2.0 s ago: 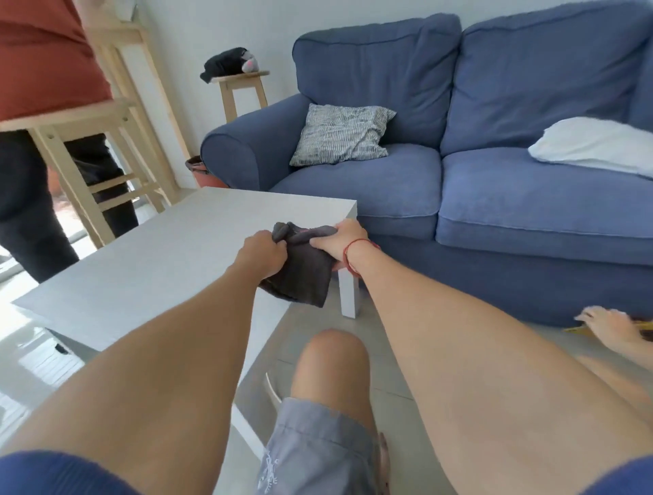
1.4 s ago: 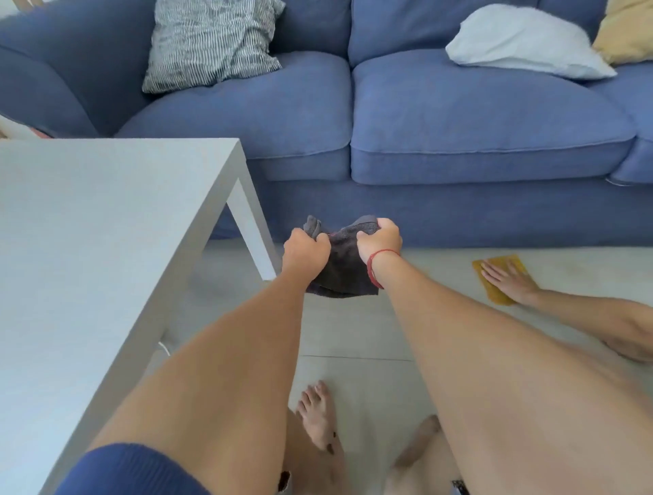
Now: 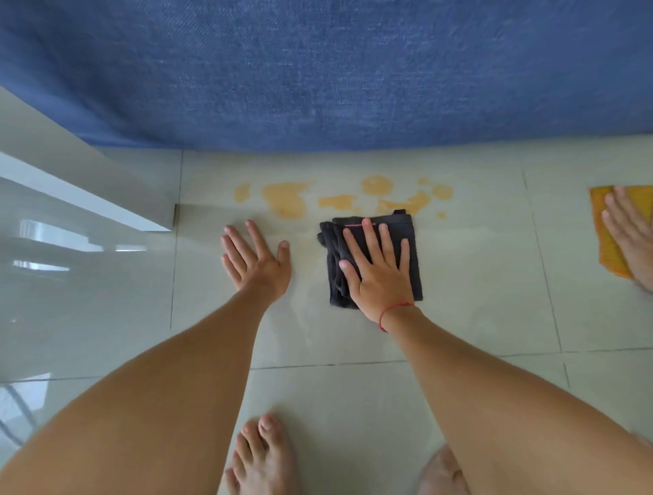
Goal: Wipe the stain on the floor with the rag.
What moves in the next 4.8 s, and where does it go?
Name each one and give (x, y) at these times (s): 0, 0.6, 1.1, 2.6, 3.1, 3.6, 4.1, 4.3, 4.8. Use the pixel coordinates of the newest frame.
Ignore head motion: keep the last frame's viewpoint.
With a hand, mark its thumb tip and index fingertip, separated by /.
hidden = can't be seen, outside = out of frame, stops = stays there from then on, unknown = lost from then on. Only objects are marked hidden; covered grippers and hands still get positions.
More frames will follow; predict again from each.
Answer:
dark gray rag: (372, 259) (344, 252) (366, 233) (351, 245) (310, 206) (339, 222) (271, 201) (284, 231) (313, 208)
left hand: (281, 240)/(246, 221) (283, 239)/(246, 217) (241, 230)/(208, 209) (228, 235)/(195, 224) (213, 235)/(162, 236) (214, 235)/(164, 235) (212, 237)/(166, 233) stops
right hand: (346, 260)/(349, 230) (317, 260)/(315, 232) (337, 232)/(346, 204) (326, 250)/(326, 220) (271, 209)/(283, 178) (312, 224)/(319, 193) (232, 213)/(229, 183) (251, 248)/(245, 218) (275, 208)/(281, 180)

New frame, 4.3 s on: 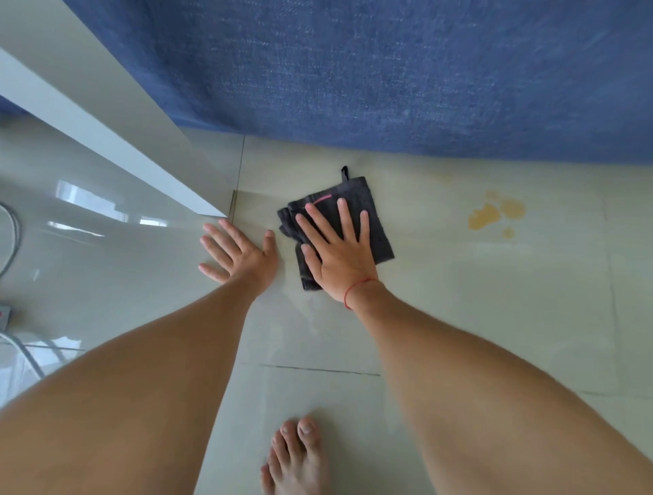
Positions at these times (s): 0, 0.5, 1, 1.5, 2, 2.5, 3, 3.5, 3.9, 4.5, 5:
dark gray rag: (338, 232) (370, 211) (362, 248) (316, 226) (356, 248) (300, 260) (333, 243) (361, 251) (400, 218) (454, 238) (437, 197)
left hand: (266, 230)/(221, 220) (263, 231)/(219, 221) (261, 233)/(221, 220) (233, 237)/(196, 223) (232, 238)/(198, 223) (234, 237)/(198, 222) (233, 238)/(199, 223) (247, 234)/(243, 241) (332, 206)/(322, 176) (366, 194)/(348, 165) (372, 193)/(355, 165)
right hand: (305, 246)/(302, 215) (334, 207)/(342, 178) (338, 261)/(331, 234) (279, 234)/(280, 202) (331, 260)/(324, 233) (267, 273)/(268, 243) (291, 244)/(303, 215) (339, 262)/(336, 235) (379, 213)/(387, 184) (443, 236)/(451, 210) (412, 190)/(422, 164)

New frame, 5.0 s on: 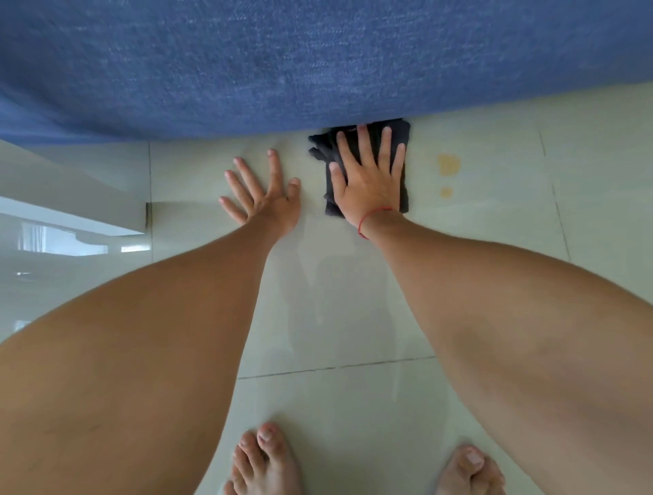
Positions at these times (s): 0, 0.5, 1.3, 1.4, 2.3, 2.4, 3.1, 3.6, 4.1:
dark gray rag: (365, 168) (426, 204) (442, 196) (447, 177) (426, 184) (411, 177) (399, 199) (306, 212) (404, 216)
left hand: (294, 177)/(272, 150) (321, 187)/(302, 158) (320, 187)/(306, 158) (320, 187)/(306, 158) (297, 194)/(284, 157) (270, 192)/(247, 160) (258, 194)/(233, 171) (246, 214)/(227, 187) (229, 229)/(211, 202)
right hand: (336, 166)/(343, 136) (410, 203)/(419, 178) (424, 194)/(430, 167) (429, 168)/(439, 140) (400, 178)/(410, 149) (382, 169)/(394, 140) (377, 197)/(385, 167) (278, 222)/(281, 197) (380, 213)/(393, 182)

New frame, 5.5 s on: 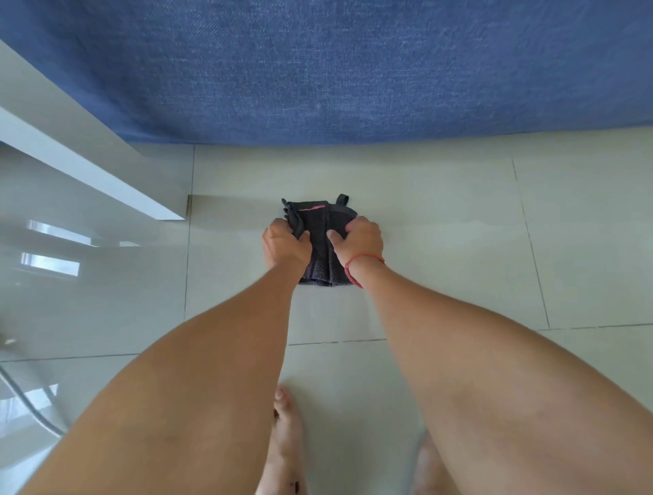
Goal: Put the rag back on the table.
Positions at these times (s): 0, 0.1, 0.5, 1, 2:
dark gray rag: (321, 243) (316, 241) (321, 266) (305, 135) hidden
left hand: (304, 233)/(292, 236) (304, 231)/(285, 232) (303, 257)/(287, 254) (253, 95)/(244, 86) unknown
right hand: (328, 230)/(342, 238) (324, 226)/(342, 226) (338, 260)/(351, 250) (357, 82)/(372, 71) unknown

